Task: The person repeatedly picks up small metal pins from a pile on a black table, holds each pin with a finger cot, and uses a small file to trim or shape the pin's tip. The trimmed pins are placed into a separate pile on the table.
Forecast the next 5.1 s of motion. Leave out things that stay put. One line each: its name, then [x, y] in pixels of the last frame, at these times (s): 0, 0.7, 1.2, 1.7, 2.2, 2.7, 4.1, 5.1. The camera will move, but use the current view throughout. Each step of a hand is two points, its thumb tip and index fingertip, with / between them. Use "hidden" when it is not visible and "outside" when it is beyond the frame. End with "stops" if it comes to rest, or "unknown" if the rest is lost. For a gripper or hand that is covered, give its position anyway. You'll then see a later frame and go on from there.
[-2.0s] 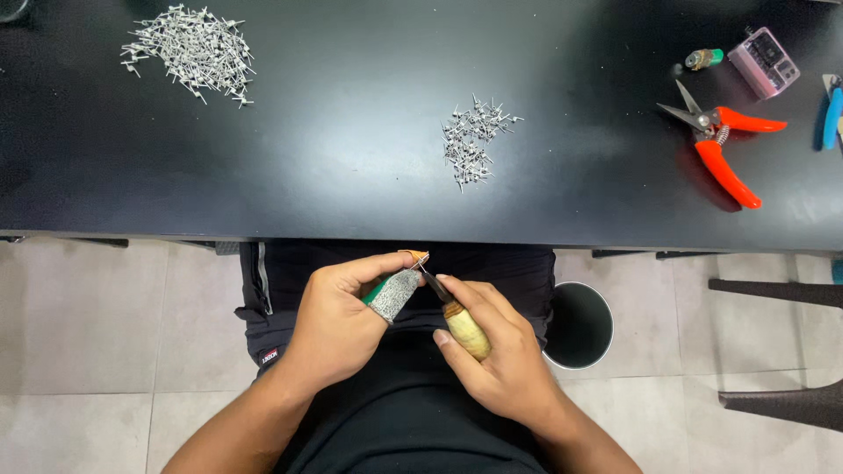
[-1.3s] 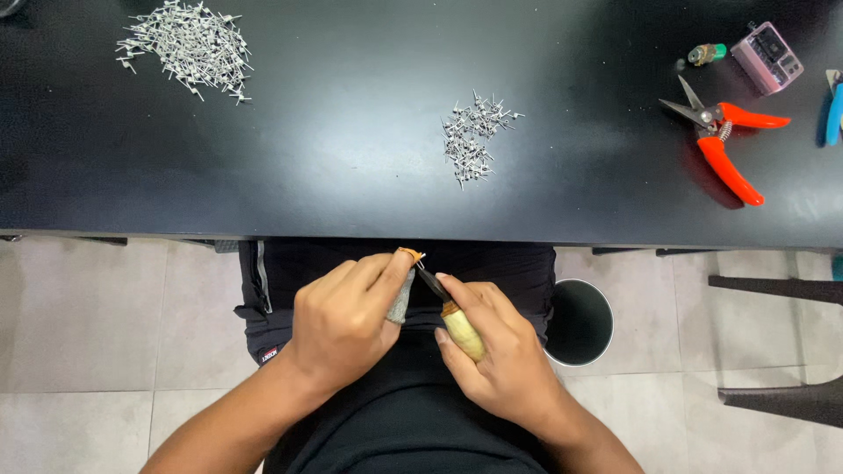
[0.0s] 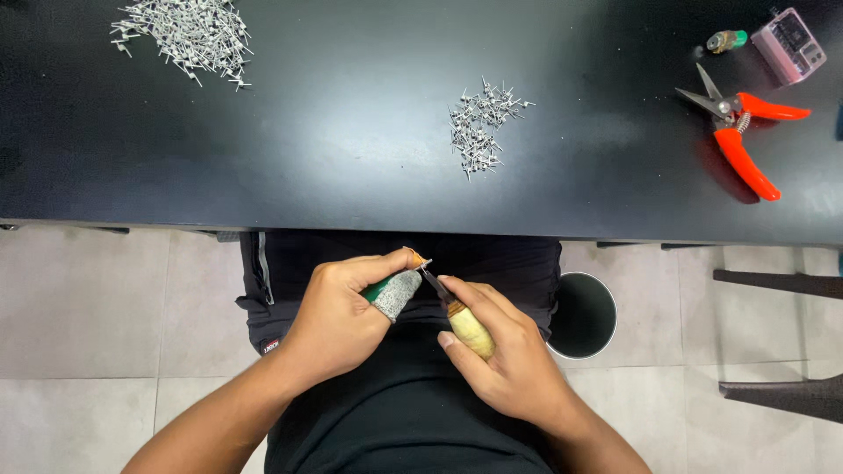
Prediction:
small file with wooden handle: [464, 321] [472, 321] [469, 322] [462, 325] [480, 299] [500, 378] [499, 302] [524, 178]
green-handled pin holder: [377, 288] [380, 290] [391, 297] [398, 312] hidden hidden hidden [246, 144]
small metal pin: [424, 266] [421, 258] [422, 268] [417, 270] [427, 291] [417, 418] [407, 364] hidden
left hand: [398, 290]/[427, 263] [401, 285]/[409, 256] [401, 283]/[412, 267] [415, 274]/[415, 274] [403, 298]/[407, 285] [399, 421]/[393, 422] [377, 383]/[373, 382] [280, 121]/[254, 78]
right hand: [444, 335]/[442, 278] [449, 338]/[446, 280] [449, 334]/[443, 281] [448, 332]/[442, 282] [484, 311]/[470, 279] [500, 385]/[469, 376] [519, 300]/[503, 290] [540, 202]/[506, 178]

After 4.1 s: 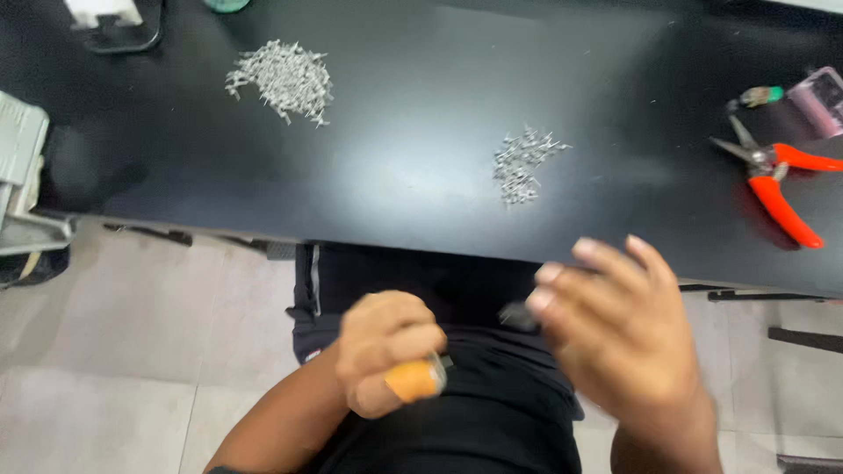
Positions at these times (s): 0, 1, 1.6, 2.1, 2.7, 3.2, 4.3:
small file with wooden handle: [529, 317] [555, 210] [602, 207] [584, 208] [588, 296] [523, 318] [507, 339]
green-handled pin holder: hidden [321, 172] [349, 182] [382, 217] [412, 260] [436, 296] hidden
small metal pin: hidden hidden hidden hidden [527, 295] [478, 274] [482, 274]
left hand: [419, 376]/[415, 376] [349, 155]/[333, 120] [371, 167]/[361, 140] [415, 209]/[414, 181] [496, 304]/[517, 298] [466, 291]/[482, 269] [461, 281]/[468, 271]
right hand: [548, 317]/[533, 306] [571, 233]/[539, 210] [566, 218]/[568, 188] [577, 220]/[575, 202] [533, 300]/[558, 280] [500, 336]/[518, 265] [489, 347]/[494, 294]

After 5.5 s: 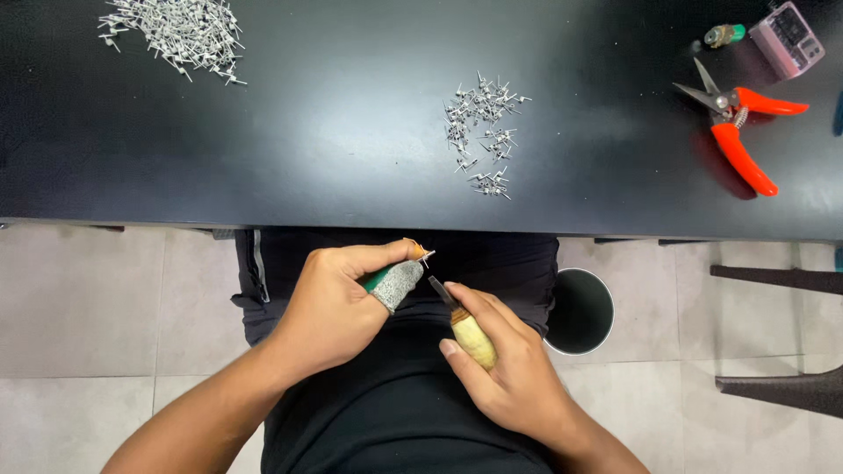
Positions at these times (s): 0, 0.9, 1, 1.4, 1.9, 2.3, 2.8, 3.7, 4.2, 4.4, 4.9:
small file with wooden handle: [466, 328] [536, 322] [575, 286] [513, 155] [510, 182] [559, 143] [554, 249] [474, 323] [468, 319] [469, 319] [471, 330]
green-handled pin holder: [375, 279] [373, 276] [356, 270] [182, 127] [246, 182] [383, 251] [437, 290] [386, 287] [382, 289] stops
small metal pin: hidden hidden hidden hidden hidden hidden [488, 270] [435, 254] [437, 256] [437, 253] [433, 269]
left hand: [400, 283]/[426, 250] [372, 290]/[423, 256] [384, 274]/[409, 254] [198, 129]/[208, 63] [290, 165]/[289, 128] [415, 254]/[435, 218] [460, 290]/[477, 268] [427, 281]/[436, 253] [413, 271]/[429, 255] [416, 258]/[420, 250] [418, 289]/[432, 264]
right hand: [447, 343]/[450, 286] [500, 340]/[522, 279] [538, 294]/[574, 239] [495, 152]/[492, 147] [500, 184]/[498, 176] [511, 151]/[530, 128] [494, 263]/[519, 238] [450, 332]/[456, 277] [450, 329]/[454, 276] [450, 331]/[454, 276] [450, 336]/[452, 284]

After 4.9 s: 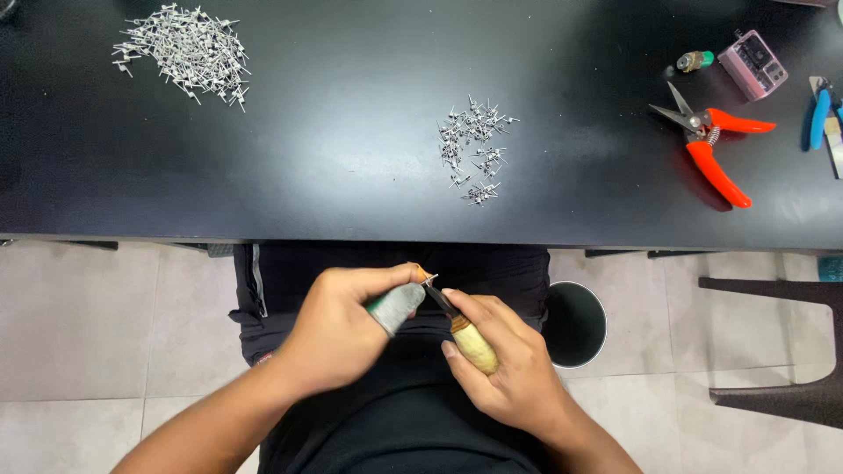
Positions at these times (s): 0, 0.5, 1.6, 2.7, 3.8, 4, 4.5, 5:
small file with wooden handle: [468, 337] [465, 332] [469, 330] [460, 335] [473, 372] [472, 371] [474, 372] [608, 264]
small metal pin: [431, 279] [431, 273] [426, 267] [416, 282] [410, 398] [409, 393] [410, 394] hidden
left hand: [417, 299]/[430, 275] [417, 288]/[425, 269] [411, 286]/[426, 262] [411, 301]/[414, 284] [393, 401]/[396, 393] [398, 392]/[396, 393] [398, 391]/[395, 391] [344, 261]/[320, 256]
right hand: [447, 343]/[449, 293] [445, 341]/[448, 290] [451, 344]/[448, 289] [449, 339]/[440, 292] [480, 380]/[442, 368] [466, 374]/[442, 365] [470, 382]/[450, 362] [561, 264]/[604, 231]

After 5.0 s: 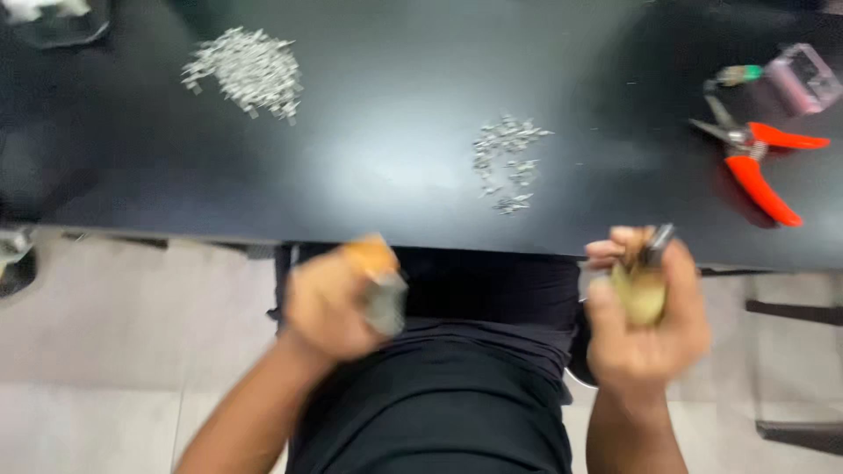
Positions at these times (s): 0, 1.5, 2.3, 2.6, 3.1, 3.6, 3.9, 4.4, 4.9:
small file with wooden handle: [643, 279] [619, 224] [546, 301] [525, 296] [496, 335] [493, 331] [497, 334] [494, 335] [489, 333]
small metal pin: hidden hidden hidden [473, 280] [460, 273] [463, 268] [463, 271] stops
left hand: [380, 268]/[357, 262] [461, 298]/[494, 281] [470, 316]/[497, 298] [459, 299]/[474, 279] [453, 297]/[467, 268] [433, 289]/[457, 266] [445, 280]/[458, 272] [449, 299]/[464, 277] [433, 287]/[451, 269]
right hand: [594, 278]/[638, 246] [547, 235]/[584, 204] [492, 312]/[514, 287] [489, 320]/[510, 255] [475, 344]/[479, 293] [475, 341]/[480, 288] [480, 340]/[482, 290] [475, 339]/[478, 291] [470, 340]/[475, 291]

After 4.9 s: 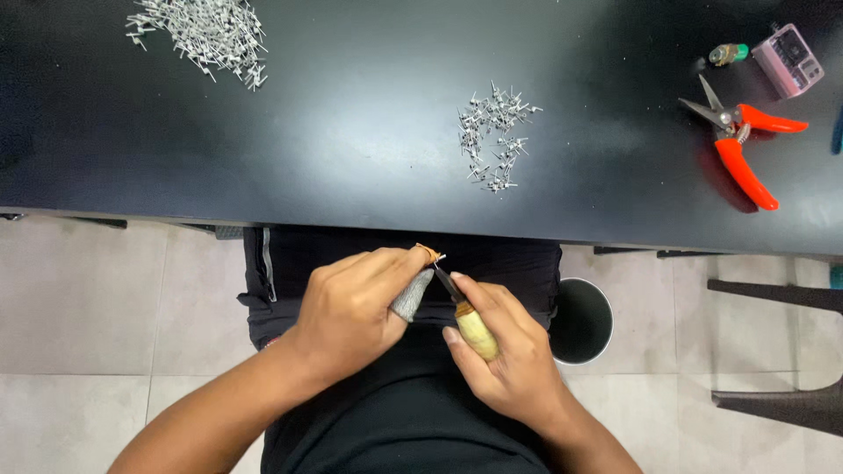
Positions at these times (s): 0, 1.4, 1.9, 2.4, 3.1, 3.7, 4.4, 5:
green-handled pin holder: hidden hidden hidden [386, 315] [379, 296] [378, 294] [389, 297] [387, 302]
small metal pin: [439, 259] [433, 266] [428, 280] [423, 293] [427, 273] [430, 269] [436, 275] [432, 278]
left hand: [413, 274]/[432, 255] [388, 295]/[422, 261] [409, 283]/[427, 276] [389, 296]/[422, 288] [411, 296]/[431, 269] [423, 297]/[438, 270] [412, 298]/[436, 274] [417, 301]/[437, 284]

